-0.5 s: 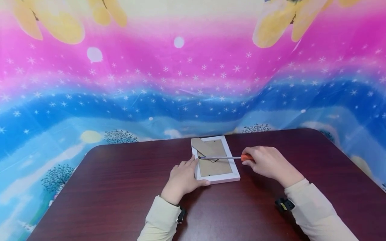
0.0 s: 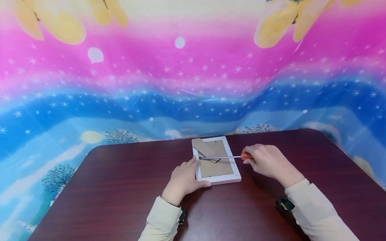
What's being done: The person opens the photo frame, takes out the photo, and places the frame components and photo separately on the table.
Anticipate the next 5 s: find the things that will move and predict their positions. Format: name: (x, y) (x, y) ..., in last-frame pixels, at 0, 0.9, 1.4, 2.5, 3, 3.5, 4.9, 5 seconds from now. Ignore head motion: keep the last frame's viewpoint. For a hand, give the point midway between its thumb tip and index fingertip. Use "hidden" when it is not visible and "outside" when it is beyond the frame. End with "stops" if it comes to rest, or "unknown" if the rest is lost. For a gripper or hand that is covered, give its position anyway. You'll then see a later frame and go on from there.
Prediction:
orange-handled screwdriver: (241, 157) (231, 144) (230, 142) (233, 144) (225, 140) (209, 141) (234, 148) (236, 150)
right hand: (247, 159) (240, 144) (238, 143) (242, 145) (236, 139) (216, 140) (240, 151) (242, 153)

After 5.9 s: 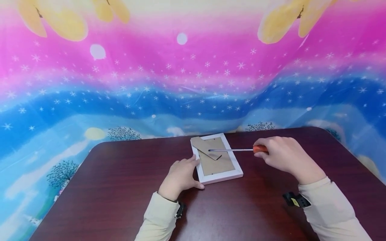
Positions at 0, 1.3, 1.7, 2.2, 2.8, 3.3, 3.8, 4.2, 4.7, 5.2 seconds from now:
left hand: (204, 174) (203, 166) (203, 168) (203, 168) (202, 168) (199, 166) (200, 169) (199, 167) (196, 167) (199, 172)

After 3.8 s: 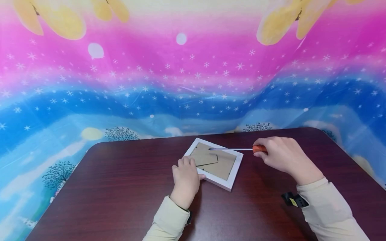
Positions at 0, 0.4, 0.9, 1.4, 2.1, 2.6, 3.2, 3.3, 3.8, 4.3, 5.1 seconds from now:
white photo frame: (213, 163) (213, 163) (213, 162) (214, 161) (221, 160) stops
orange-handled screwdriver: (253, 149) (252, 151) (252, 151) (252, 150) (251, 152) (245, 154) (240, 155) (240, 155) (239, 153) (234, 144) (232, 139)
left hand: (199, 170) (198, 167) (194, 167) (198, 173) (206, 174) (204, 168) (201, 168) stops
right hand: (257, 152) (256, 153) (257, 154) (256, 153) (256, 154) (249, 156) (244, 158) (244, 159) (243, 154) (243, 145) (239, 141)

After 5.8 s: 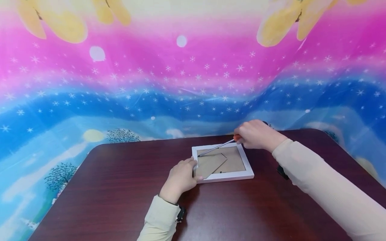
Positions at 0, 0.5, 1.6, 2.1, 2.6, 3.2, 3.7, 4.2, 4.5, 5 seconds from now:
orange-handled screwdriver: (235, 139) (223, 134) (235, 140) (227, 136) (217, 135) (207, 135) (204, 132) (226, 132) (226, 133) (209, 134)
right hand: (241, 142) (233, 134) (243, 142) (234, 138) (226, 135) (212, 133) (208, 130) (232, 134) (230, 136) (215, 130)

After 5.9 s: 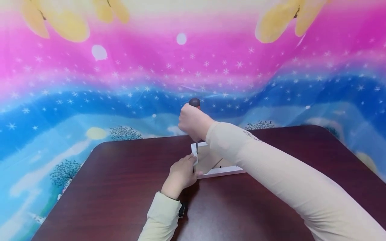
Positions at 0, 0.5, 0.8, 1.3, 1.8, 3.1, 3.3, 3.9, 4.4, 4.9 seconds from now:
orange-handled screwdriver: (196, 129) (200, 129) (216, 125) (232, 125) (246, 132) (288, 134) (293, 136) (301, 142) (301, 145) (300, 147)
right hand: (196, 127) (204, 124) (223, 125) (240, 127) (256, 135) (294, 136) (298, 137) (306, 143) (307, 149) (305, 150)

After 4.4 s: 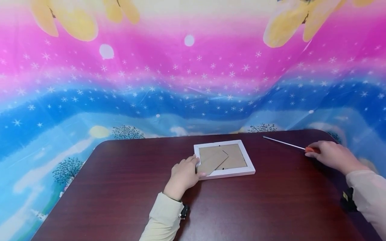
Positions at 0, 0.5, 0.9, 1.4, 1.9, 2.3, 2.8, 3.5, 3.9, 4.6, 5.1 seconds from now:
white photo frame: (223, 159) (223, 159) (223, 158) (224, 158) (224, 158) (224, 158) (224, 158) (224, 159) (224, 159) (218, 162) (216, 164)
orange-handled screwdriver: (306, 149) (305, 151) (304, 151) (305, 151) (315, 151) stops
left hand: (205, 167) (205, 167) (205, 167) (205, 167) (205, 167) (206, 166) (228, 169) (241, 172) (241, 170) (231, 177) (224, 180)
right hand: (310, 153) (308, 154) (309, 155) (308, 152) (302, 146) (289, 142) (273, 140) (270, 141) (266, 142) (263, 145) (261, 146)

